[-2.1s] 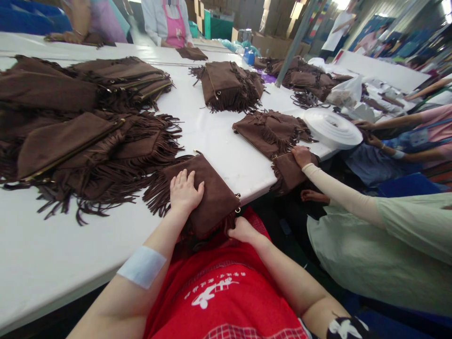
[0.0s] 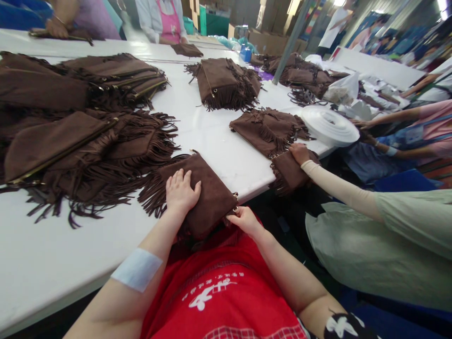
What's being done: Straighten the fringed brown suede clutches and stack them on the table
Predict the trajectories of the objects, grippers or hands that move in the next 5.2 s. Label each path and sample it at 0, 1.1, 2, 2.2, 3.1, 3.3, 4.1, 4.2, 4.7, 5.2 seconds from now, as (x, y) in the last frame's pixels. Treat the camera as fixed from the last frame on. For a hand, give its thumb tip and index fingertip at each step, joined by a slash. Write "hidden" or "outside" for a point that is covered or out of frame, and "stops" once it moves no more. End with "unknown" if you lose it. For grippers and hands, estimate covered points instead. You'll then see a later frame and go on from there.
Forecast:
right hand: (227, 218)/(229, 222) (234, 217)/(230, 217) (241, 219)/(237, 210) (234, 213)/(233, 216) (236, 216)/(233, 210) (230, 214)/(233, 218) (232, 216)/(233, 219) (231, 217)/(233, 218) (236, 233)/(234, 232) (238, 218)/(234, 209)

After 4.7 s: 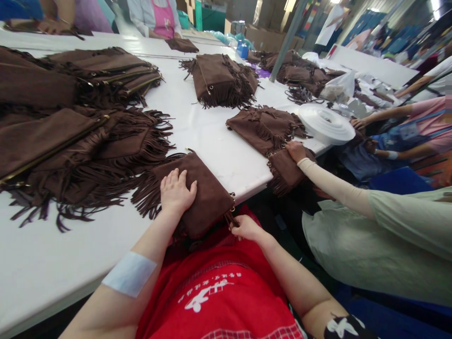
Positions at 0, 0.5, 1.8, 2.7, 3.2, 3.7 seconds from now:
fringed brown suede clutch: (195, 194) (194, 196) (195, 196) (195, 200) (201, 192) (169, 212)
left hand: (194, 183)/(184, 172) (194, 183)/(184, 172) (194, 183)/(184, 172) (190, 186)/(182, 176) (140, 201)/(137, 188) (129, 217)/(123, 204)
right hand: (233, 233)/(231, 232) (235, 218)/(231, 209) (230, 214)/(230, 215) (216, 217)/(212, 206) (234, 187)/(227, 185) (194, 184)/(195, 188)

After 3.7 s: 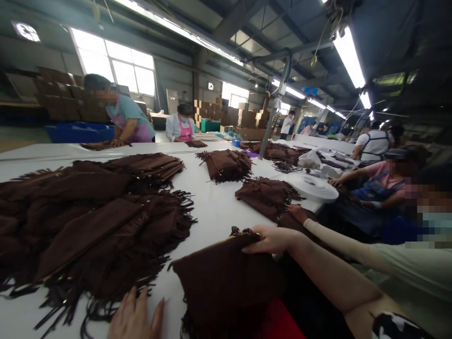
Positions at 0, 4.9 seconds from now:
left hand: (157, 308)/(148, 292) (105, 301)/(88, 287)

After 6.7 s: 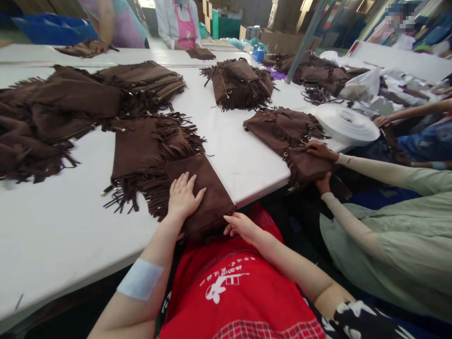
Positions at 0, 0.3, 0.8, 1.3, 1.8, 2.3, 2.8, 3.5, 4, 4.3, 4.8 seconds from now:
left hand: (203, 189)/(194, 176) (202, 189)/(194, 177) (201, 188)/(193, 177) (201, 189)/(194, 178) (231, 233)/(233, 233) (234, 232)/(234, 228) (230, 232)/(231, 227) (229, 227)/(229, 226) (224, 230)/(224, 232) (222, 230)/(222, 234) (219, 225)/(220, 229)
right hand: (223, 220)/(223, 221) (228, 229)/(226, 231) (244, 223)/(240, 225) (232, 216)/(230, 220) (236, 215)/(228, 223) (234, 213)/(232, 225) (233, 216)/(228, 226) (229, 221)/(234, 228) (230, 216)/(228, 227) (227, 217)/(228, 227) (223, 217)/(227, 226)

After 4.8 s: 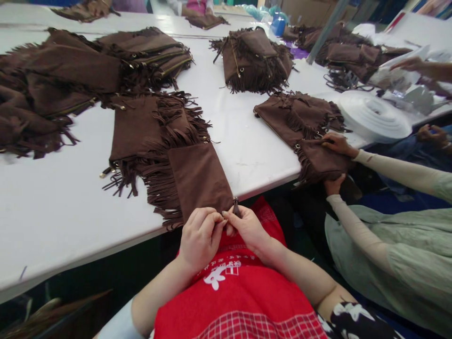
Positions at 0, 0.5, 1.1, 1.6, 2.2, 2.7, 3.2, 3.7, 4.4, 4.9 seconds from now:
fringed brown suede clutch: (199, 183) (198, 182) (192, 184) (195, 190) (196, 190) (197, 188) (192, 189) (196, 184) (198, 183) (212, 187)
left hand: (219, 220)/(220, 224) (222, 214)/(224, 218) (219, 215)/(220, 219) (229, 230)/(225, 235) (231, 224)/(226, 232) (234, 225)/(228, 233) (218, 210)/(219, 228) (221, 211)/(218, 221) (220, 211)/(209, 229) (224, 216)/(214, 225)
right hand: (224, 212)/(227, 221) (227, 212)/(228, 223) (227, 220)/(231, 228) (225, 226)/(240, 235) (228, 219)/(240, 233) (227, 226)/(238, 233) (221, 232)/(231, 237) (224, 224)/(232, 229) (241, 204)/(236, 211) (243, 201)/(244, 204)

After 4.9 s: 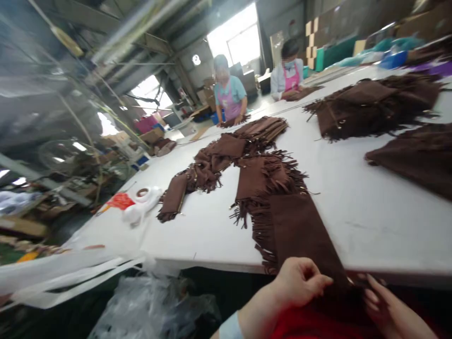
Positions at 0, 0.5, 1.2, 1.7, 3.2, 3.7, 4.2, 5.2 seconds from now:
fringed brown suede clutch: (302, 235) (300, 235) (297, 234) (304, 243) (321, 229) stops
left hand: (324, 276)/(310, 283) (330, 282)/(320, 284) (307, 256)/(307, 256) (288, 250)/(288, 249) (286, 277)/(286, 277) (289, 276)/(289, 271) (290, 274)/(296, 278) (292, 273)/(296, 276)

